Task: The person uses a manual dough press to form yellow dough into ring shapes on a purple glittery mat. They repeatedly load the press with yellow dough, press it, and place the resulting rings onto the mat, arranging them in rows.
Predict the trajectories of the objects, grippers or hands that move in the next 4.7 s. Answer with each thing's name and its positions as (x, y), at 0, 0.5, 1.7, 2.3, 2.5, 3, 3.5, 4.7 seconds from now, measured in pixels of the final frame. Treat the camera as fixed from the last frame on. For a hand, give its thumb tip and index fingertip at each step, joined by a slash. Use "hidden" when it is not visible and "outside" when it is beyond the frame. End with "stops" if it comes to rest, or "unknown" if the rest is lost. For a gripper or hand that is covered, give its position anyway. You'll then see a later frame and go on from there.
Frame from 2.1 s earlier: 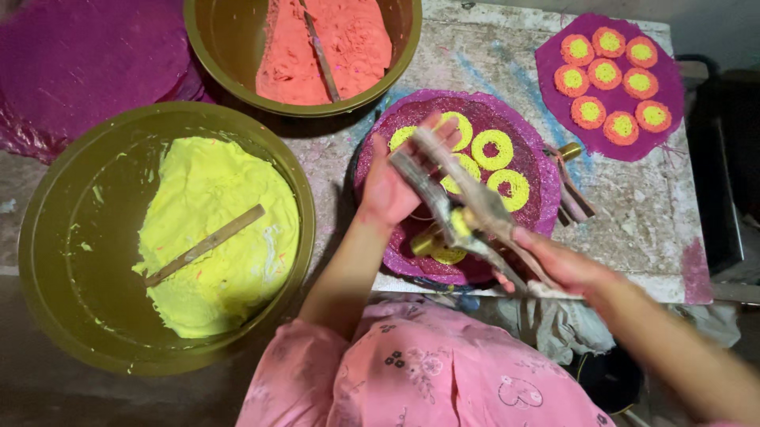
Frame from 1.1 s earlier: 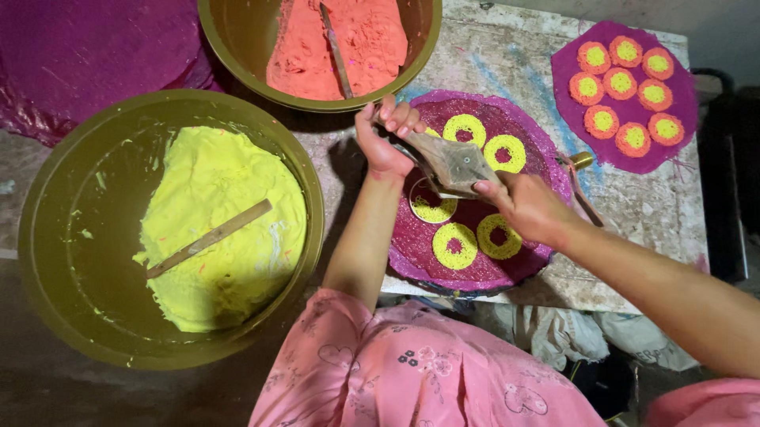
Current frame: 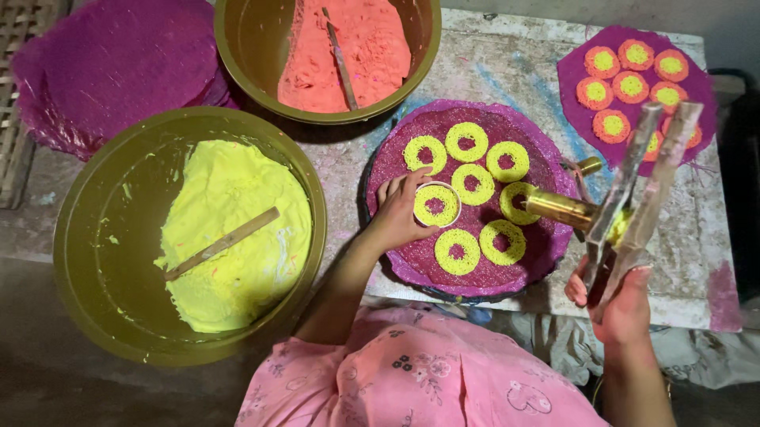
metal dough press with brass barrel: (615, 223) (638, 233) (292, 366) (161, 264) (118, 267) (94, 280) (92, 275) (191, 238)
thin white ring mold: (436, 205) (390, 183) stops
wooden-handled dough knife with yellow smears: (222, 243) (222, 243) (222, 243) (222, 245) (222, 246) (230, 259) (238, 271) hidden
left hand: (437, 233)/(428, 170) (401, 208)/(370, 155) (269, 367)/(280, 352) (179, 302)/(209, 279) (153, 281)/(149, 267) (136, 277)/(79, 268) (131, 272)/(85, 262) (226, 257)/(175, 207)
right hand: (656, 268)/(582, 265) (671, 281)/(596, 281) (345, 370)/(361, 330) (198, 168)/(155, 159) (254, 227)/(242, 213) (210, 221)/(200, 222) (238, 274)/(231, 278) (223, 251)/(200, 242)

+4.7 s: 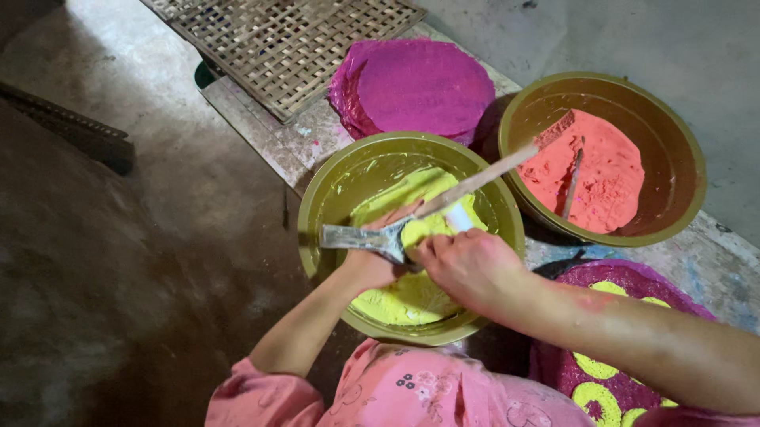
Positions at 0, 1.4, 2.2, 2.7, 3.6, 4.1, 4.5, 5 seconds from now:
metal dough press with brass barrel: (410, 231) (360, 195) (458, 246) (421, 307) outside outside outside outside
wooden-handled dough knife with yellow smears: hidden (428, 214) (414, 240) (406, 256) stops
round tray with purple glittery mat: (620, 344) (620, 344) (620, 344) (620, 344) (627, 368) (609, 363) (614, 367) (659, 375)
left hand: (419, 262)/(419, 204) (386, 211)/(365, 183) (434, 297)/(465, 273) (423, 332)/(429, 281) (576, 293)/(579, 271) (557, 267)/(574, 266) (517, 334)/(519, 316) (601, 349)/(602, 307)
right hand: (447, 263)/(436, 244) (447, 249)/(441, 228) (523, 204)/(482, 170) (464, 336)/(452, 316) outside outside outside outside

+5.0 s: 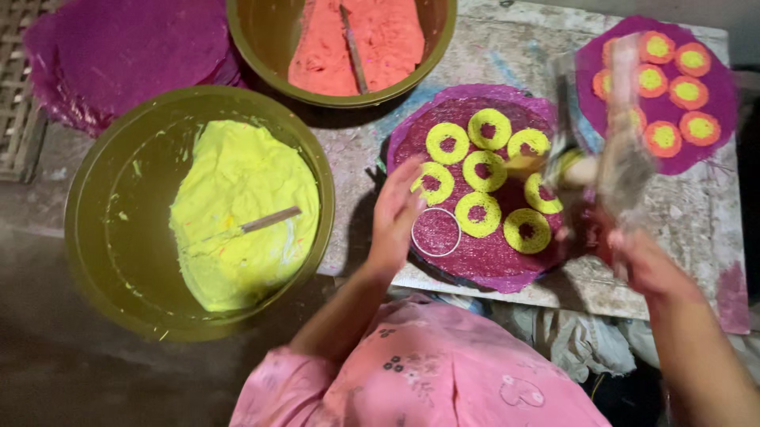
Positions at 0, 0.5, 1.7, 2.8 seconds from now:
metal dough press with brass barrel: (600, 168) (494, 229) (447, 213) (599, 251)
left hand: (424, 201)/(412, 160) (401, 167)/(423, 141) (361, 147)/(375, 149) (418, 258)/(427, 251)
right hand: (605, 235)/(577, 217) (554, 235)/(518, 263) (485, 230)/(501, 266) (651, 311)/(556, 281)

